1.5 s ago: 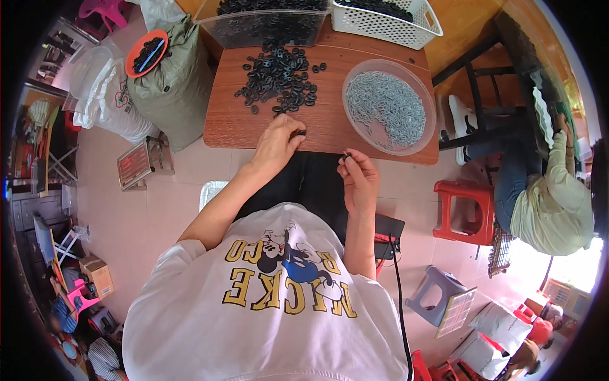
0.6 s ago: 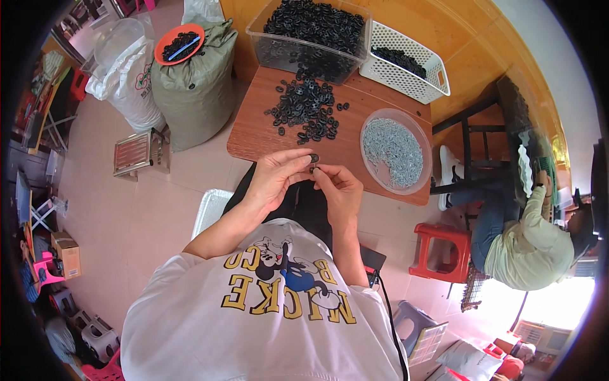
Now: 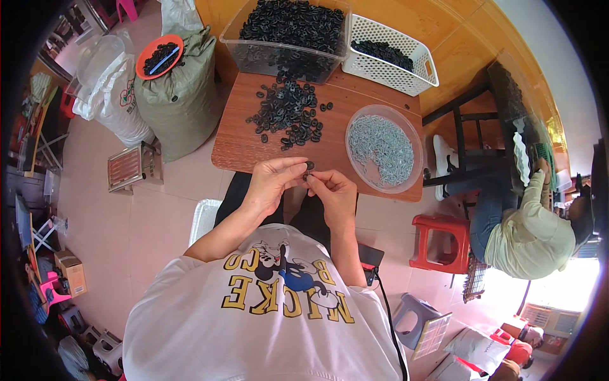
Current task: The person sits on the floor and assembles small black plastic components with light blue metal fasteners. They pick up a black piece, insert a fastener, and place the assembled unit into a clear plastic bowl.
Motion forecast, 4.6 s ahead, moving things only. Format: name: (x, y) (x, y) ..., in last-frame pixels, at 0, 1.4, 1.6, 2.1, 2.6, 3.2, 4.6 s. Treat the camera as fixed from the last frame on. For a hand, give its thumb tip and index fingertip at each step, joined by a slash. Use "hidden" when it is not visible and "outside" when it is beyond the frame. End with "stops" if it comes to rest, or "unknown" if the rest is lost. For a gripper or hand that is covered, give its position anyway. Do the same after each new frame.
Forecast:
black plastic piece with metal pin: (306, 176) (304, 172) (306, 173) (307, 174) (309, 169) (311, 156) hidden
left hand: (301, 166)/(306, 162) (296, 180)/(302, 165) (297, 181)/(303, 167) (298, 181)/(304, 168) (303, 176)/(304, 164) (303, 164)/(304, 147) (252, 140)/(251, 134)
right hand: (310, 179)/(310, 176) (306, 179)/(306, 165) (308, 181)/(309, 165) (309, 181)/(311, 167) (312, 175)/(312, 164) (315, 160)/(314, 150) (276, 136)/(276, 129)

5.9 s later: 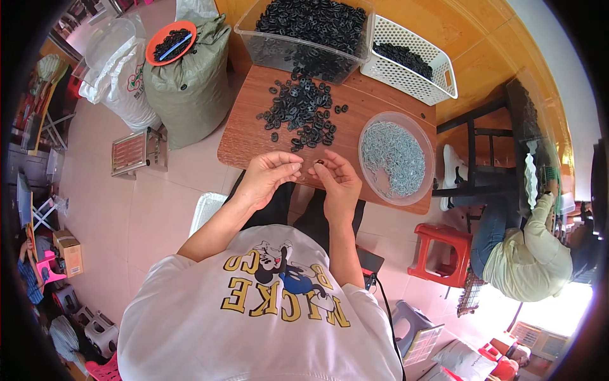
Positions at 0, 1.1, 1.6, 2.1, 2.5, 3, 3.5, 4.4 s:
black oval plastic piece: (275, 137) (275, 137) (275, 137) (275, 137) (267, 142) (269, 144) (297, 161) (304, 173)
small black plastic piece: (320, 162) (308, 171) (308, 174) (324, 172) (316, 177) (307, 175) stops
left hand: (295, 165)/(298, 160) (298, 173)/(301, 163) (299, 175)/(301, 166) (272, 143)/(273, 132) (272, 146)/(274, 135) (268, 148)/(270, 139) (288, 163)/(293, 157) (298, 183)/(304, 169)
right hand: (320, 166)/(321, 157) (311, 176)/(312, 166) (310, 180)/(310, 170) (327, 176)/(327, 169) (319, 179)/(319, 173) (312, 177)/(309, 171) (307, 175)/(308, 170) (308, 181)/(309, 166)

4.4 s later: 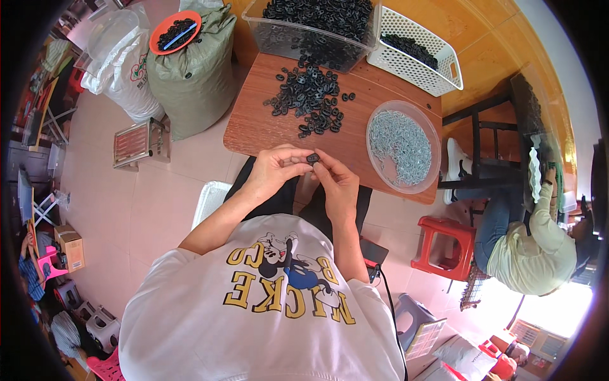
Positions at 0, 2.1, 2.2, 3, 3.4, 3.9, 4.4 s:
small black plastic piece: hidden (331, 139) (332, 150) (328, 193) (327, 195) (324, 196) (321, 197)
left hand: (306, 168)/(312, 154) (288, 147)/(293, 139) (297, 147)/(301, 139) (389, 174)/(393, 172) (393, 177)/(396, 175) stops
right hand: (316, 166)/(317, 151) (332, 141)/(330, 138) (335, 153)/(333, 150) (325, 199)/(325, 186) (326, 200)/(325, 187) (323, 201)/(321, 190) (321, 202)/(319, 195)

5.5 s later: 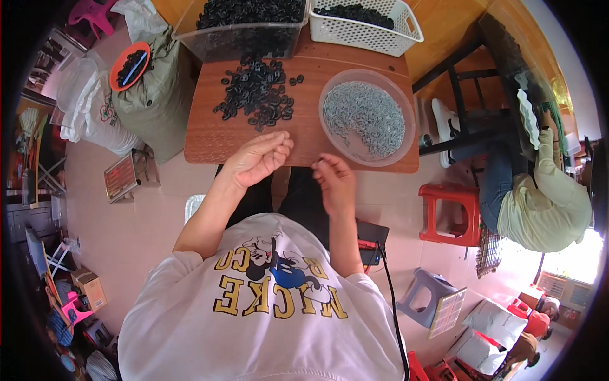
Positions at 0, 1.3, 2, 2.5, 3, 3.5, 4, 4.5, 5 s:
small black plastic piece: (317, 162) (285, 171) (280, 176) (282, 176) (288, 172) (310, 172) (319, 171) (278, 156) (274, 159)
black oval plastic piece: hidden (251, 121) (251, 121) (251, 121) (251, 121) (251, 121) (248, 121) (265, 148) (267, 152)
left hand: (279, 135)/(286, 136) (272, 169)/(274, 165) (273, 177)/(275, 169) (273, 176)/(275, 164) (264, 169)/(268, 155) (245, 124)/(245, 116) (247, 126)/(247, 118) (257, 153)/(263, 143) (260, 157)/(265, 147)
right hand: (323, 167)/(323, 157) (288, 178)/(288, 169) (283, 183)/(283, 176) (284, 183)/(283, 175) (293, 177)/(293, 170) (317, 177)/(317, 171) (323, 173)/(322, 167) (281, 158)/(282, 150) (281, 161)/(280, 155)

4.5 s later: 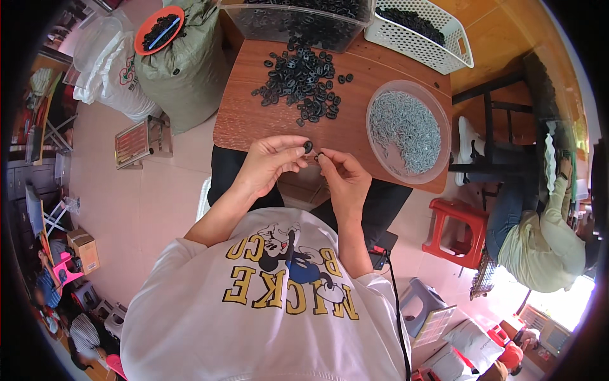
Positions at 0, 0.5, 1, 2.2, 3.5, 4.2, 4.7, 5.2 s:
small black plastic piece: (319, 156) (314, 158) (317, 161) (315, 167) (308, 164) (309, 163) (311, 166) (311, 171)
black oval plastic piece: (307, 147) (310, 152) (308, 151) (304, 169) (307, 160) (306, 163) (308, 165) (308, 170)
left hand: (297, 149)/(304, 140) (301, 155)/(306, 144) (298, 154)/(304, 146) (299, 168)/(306, 163) (301, 163)/(307, 154) (302, 173)/(306, 155) (301, 177)/(311, 156) (301, 180)/(314, 161)
right hand: (322, 160)/(323, 151) (321, 162)/(321, 155) (321, 164)/(321, 158) (321, 167)/(320, 160) (313, 167)/(315, 159) (312, 170)/(314, 155) (313, 174)/(315, 160) (314, 179)/(314, 165)

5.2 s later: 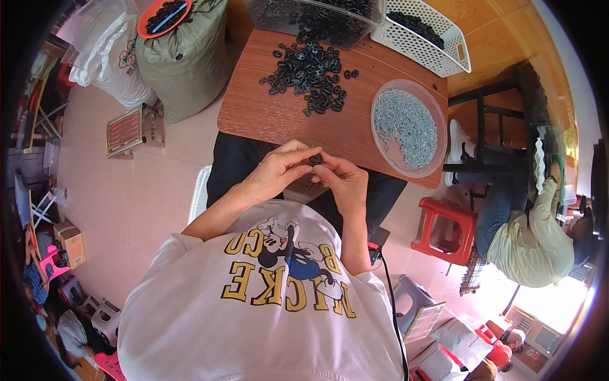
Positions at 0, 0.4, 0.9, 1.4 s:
left hand: (307, 169)/(320, 150) (305, 163)/(311, 155) stops

